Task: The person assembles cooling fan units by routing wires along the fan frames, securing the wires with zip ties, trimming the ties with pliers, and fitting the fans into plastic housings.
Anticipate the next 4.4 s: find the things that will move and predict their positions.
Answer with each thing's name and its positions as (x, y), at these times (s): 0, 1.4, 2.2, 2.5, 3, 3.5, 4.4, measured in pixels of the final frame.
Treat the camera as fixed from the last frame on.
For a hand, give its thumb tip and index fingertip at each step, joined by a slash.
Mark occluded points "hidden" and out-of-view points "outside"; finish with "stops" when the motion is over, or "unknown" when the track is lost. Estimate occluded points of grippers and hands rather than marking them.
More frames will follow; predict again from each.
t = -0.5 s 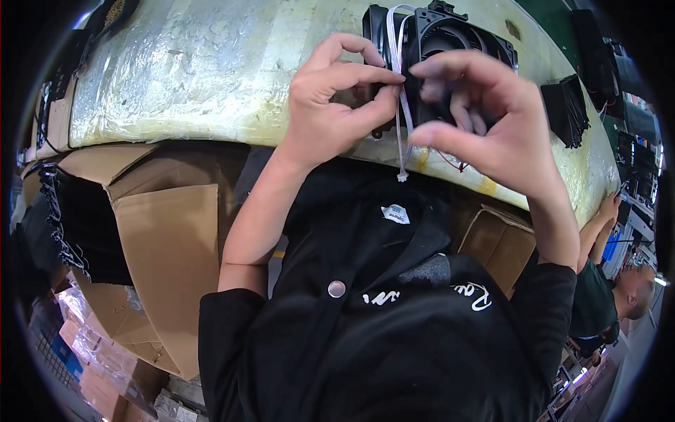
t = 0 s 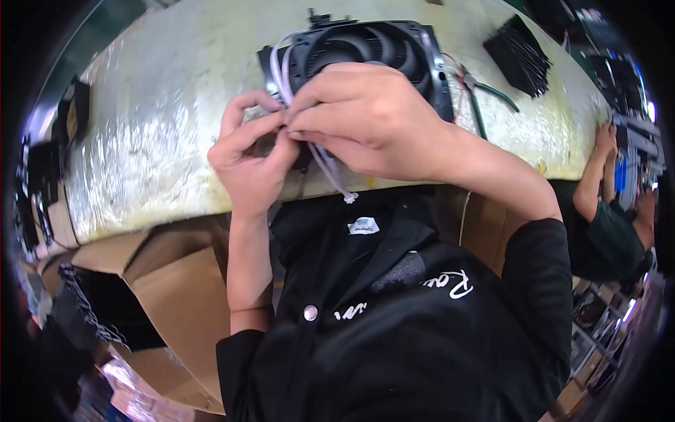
black cooling fan unit with heatsink and wires: (359, 63) (352, 96) (352, 96) (352, 96) (366, 75) (484, 36) (509, 184)
green-handled cutting pliers: (480, 95) (323, 104) (487, 97) (472, 99) stops
black plastic housing: hidden hidden hidden hidden hidden outside (335, 36)
black zip tie: (286, 127) (262, 109) hidden hidden hidden hidden hidden
left hand: (292, 128)/(292, 111) (277, 115)/(268, 112) (268, 199)/(266, 198) (274, 184)/(272, 176) (264, 214)/(261, 209) unknown
right hand: (320, 132)/(306, 124) (407, 92)/(301, 78) (485, 100)/(490, 75) (437, 107)/(439, 68) (370, 111)/(337, 67) (485, 133)/(506, 48) (522, 201)/(481, 163)

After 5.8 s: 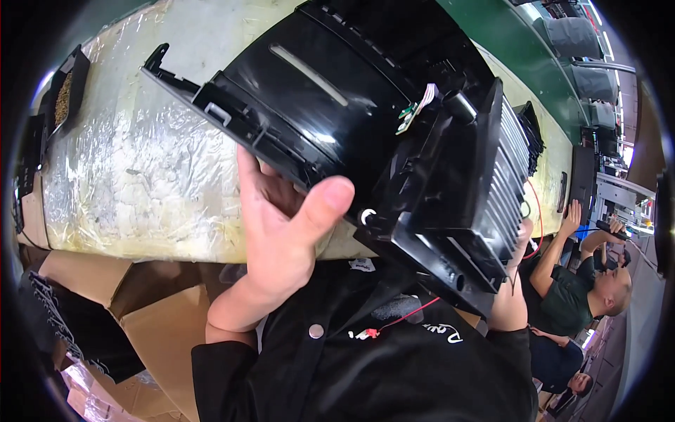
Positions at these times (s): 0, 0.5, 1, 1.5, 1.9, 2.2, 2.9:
black cooling fan unit with heatsink and wires: (459, 195) (447, 180) (444, 180) (438, 166) (417, 171) (402, 168) (383, 108)
black plastic housing: (322, 105) (317, 99) (316, 102) (294, 116) (312, 131) (330, 139) (363, 174)
left hand: (346, 182)/(278, 108) (339, 196)/(285, 124) (338, 206)/(286, 130) (331, 174)/(294, 117) (263, 142)/(287, 114) (256, 97)/(307, 88) (257, 36)/(285, 42)
right hand: (518, 233)/(472, 189) (495, 216)/(453, 174) (497, 219)/(453, 171) (482, 200)/(442, 162) (461, 195)/(430, 177) (458, 208)/(415, 187) (450, 262)/(428, 242)

